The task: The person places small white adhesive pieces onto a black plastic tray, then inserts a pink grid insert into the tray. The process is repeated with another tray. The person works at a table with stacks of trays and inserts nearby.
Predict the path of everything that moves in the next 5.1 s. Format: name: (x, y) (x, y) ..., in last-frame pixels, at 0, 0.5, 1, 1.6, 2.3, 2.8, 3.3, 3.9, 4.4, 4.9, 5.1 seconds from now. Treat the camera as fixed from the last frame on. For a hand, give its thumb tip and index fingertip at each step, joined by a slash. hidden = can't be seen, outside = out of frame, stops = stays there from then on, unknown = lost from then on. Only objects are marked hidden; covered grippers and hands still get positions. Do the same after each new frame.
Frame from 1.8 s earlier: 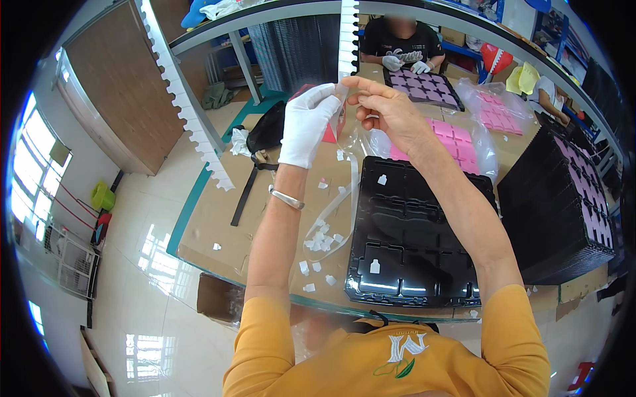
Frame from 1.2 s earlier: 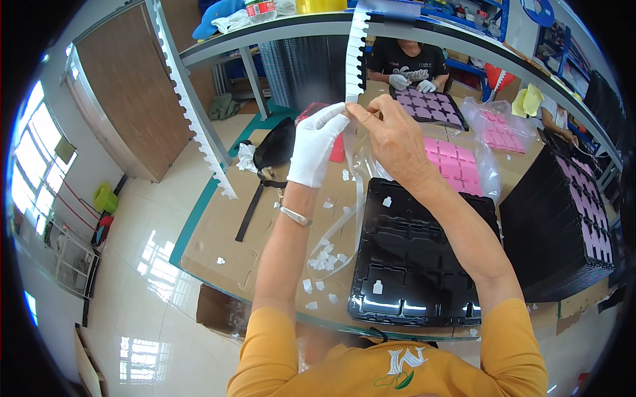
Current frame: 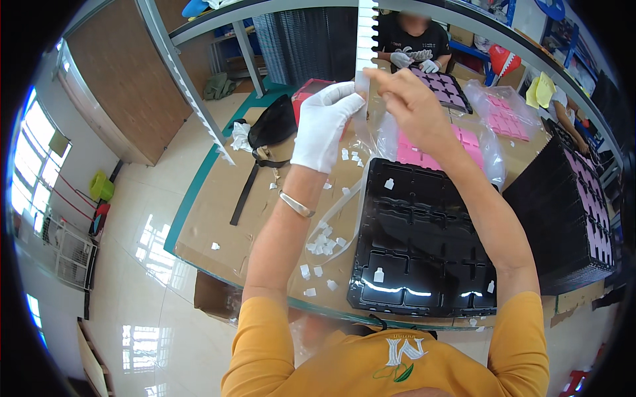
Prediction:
white adhesive carrier strip: (363, 84) (359, 80) (363, 87) (345, 95) (363, 86) stops
small white adhesive piece: (366, 65) (366, 65) (366, 65) (355, 75) (448, 141) (491, 203) stops
left hand: (360, 95)/(361, 86) (355, 97)/(357, 87) (353, 99)/(355, 88) (340, 126)/(343, 114) (304, 138)/(298, 124) (299, 195)/(294, 185) (300, 198)/(297, 186) (461, 193)/(461, 187) (471, 191)/(466, 187) (471, 184)/(471, 184) (471, 194)/(470, 192)
right hand: (381, 105)/(367, 79) (376, 107)/(356, 84) (391, 99)/(374, 78) (358, 69)/(361, 81) (452, 137)/(455, 140) (493, 201)/(494, 198) (490, 209)/(485, 199) (501, 215)/(496, 197) (503, 255)/(507, 237) (505, 258)/(507, 243) (505, 259)/(507, 245)

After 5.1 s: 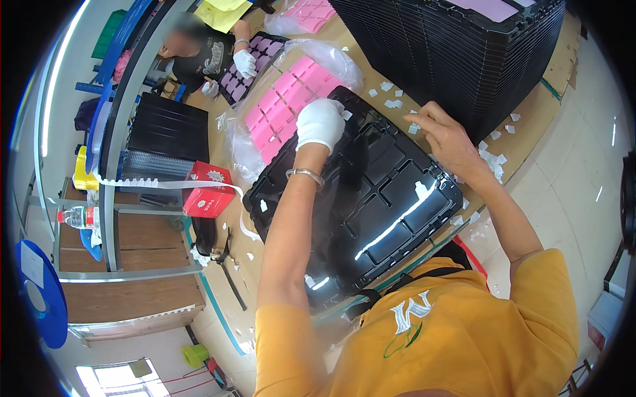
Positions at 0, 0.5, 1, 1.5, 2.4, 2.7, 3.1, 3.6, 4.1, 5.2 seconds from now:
left hand: (338, 114)/(339, 110) (345, 111)/(339, 108) (347, 112)/(340, 110) (342, 106)/(342, 104) (341, 107)/(339, 107) (318, 108)/(311, 106) (250, 237)/(247, 231) (256, 267)/(254, 263) (259, 265)/(257, 261) (263, 202)/(260, 197)
right hand: (428, 130)/(411, 118) (425, 132)/(408, 119) (421, 133)/(404, 120) (434, 131)/(414, 118) (439, 137)/(422, 123) (377, 100)/(358, 97) (351, 100)/(342, 100) (351, 103)/(352, 102) (351, 104)/(354, 104) (390, 89)/(376, 81)

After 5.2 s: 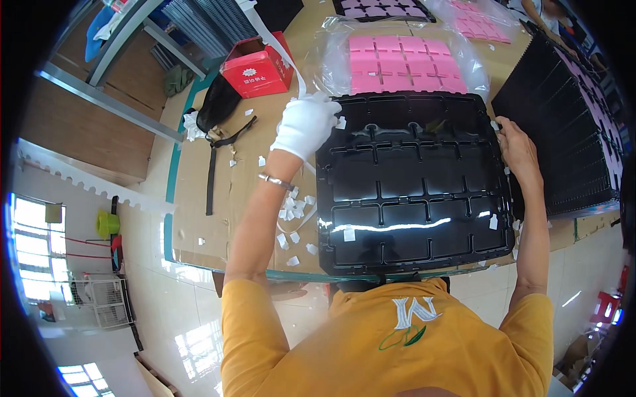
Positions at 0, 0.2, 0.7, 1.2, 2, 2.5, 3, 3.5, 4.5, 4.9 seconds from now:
right hand: (504, 135)/(500, 120) (507, 139)/(502, 125) (508, 143)/(503, 131) (508, 146)/(504, 137) (519, 169)/(514, 159) (514, 176)/(512, 162) (499, 178)/(496, 169) (499, 178)/(498, 170) (500, 181)/(498, 176) (499, 183)/(497, 178)

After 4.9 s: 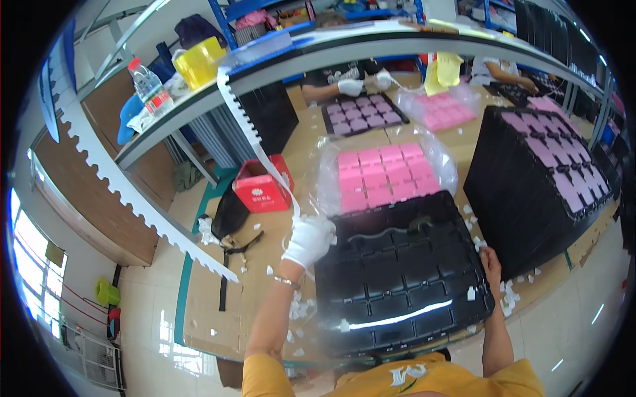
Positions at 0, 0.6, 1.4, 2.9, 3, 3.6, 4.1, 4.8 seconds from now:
left hand: (330, 237)/(329, 237) (330, 233)/(329, 233) (332, 233)/(331, 232) (306, 233)/(307, 227) (295, 238)/(296, 231) (266, 299)/(265, 284) (273, 304)/(272, 289) (279, 305)/(281, 291)
right hand: (482, 256)/(480, 252) (487, 251)/(483, 248) (488, 251)/(482, 247) (485, 251)/(482, 245) (487, 254)/(485, 247) (475, 295)/(477, 289) (482, 295)/(480, 287) (480, 296)/(482, 291)

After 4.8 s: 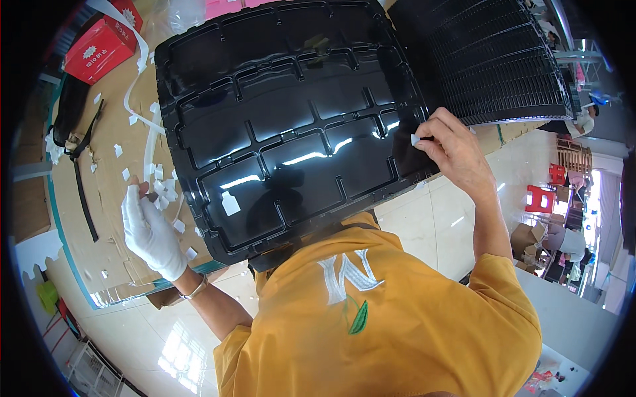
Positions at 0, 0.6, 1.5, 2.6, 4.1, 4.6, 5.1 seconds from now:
pink grid insert: (238, 5) (238, 5) (238, 5) (238, 5) (238, 5) outside outside
left hand: (139, 200)/(134, 178) (142, 201)/(137, 180) (226, 199)/(220, 192) (222, 196)/(220, 190) outside (226, 21)/(211, 23) (206, 1)/(199, 8)
right hand: (423, 142)/(427, 136) (422, 130)/(425, 130) (452, 120)/(449, 95) (446, 125)/(443, 102) outside (339, 6)/outside outside

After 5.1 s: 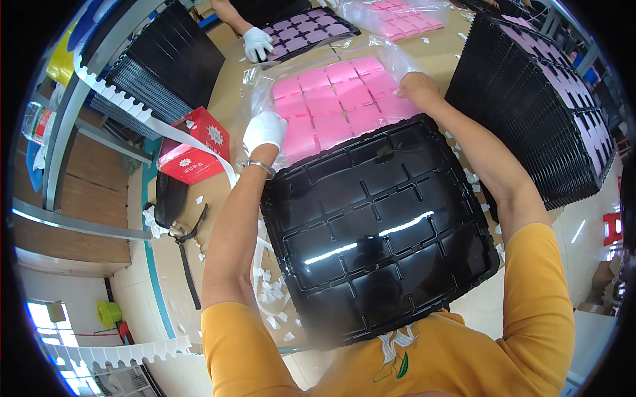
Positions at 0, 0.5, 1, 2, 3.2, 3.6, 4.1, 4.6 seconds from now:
pink grid insert: (338, 104) (336, 107) (339, 82) (325, 74) (377, 215) (383, 240) (383, 238) (383, 245)
left hand: (282, 121)/(277, 125) (278, 111)/(266, 113) (337, 131)/(306, 85) (276, 95)/(291, 92) (309, 267)/(263, 232) (313, 297)/(269, 260) (303, 282)/(269, 250) (288, 319)/(273, 306)
right hand: (398, 94)/(406, 91) (396, 78)/(396, 80) (353, 26)/(348, 22) (380, 28)/(380, 23) (468, 211)/(461, 182) (473, 231)/(475, 194) (475, 229)/(479, 193) (511, 243)/(512, 224)

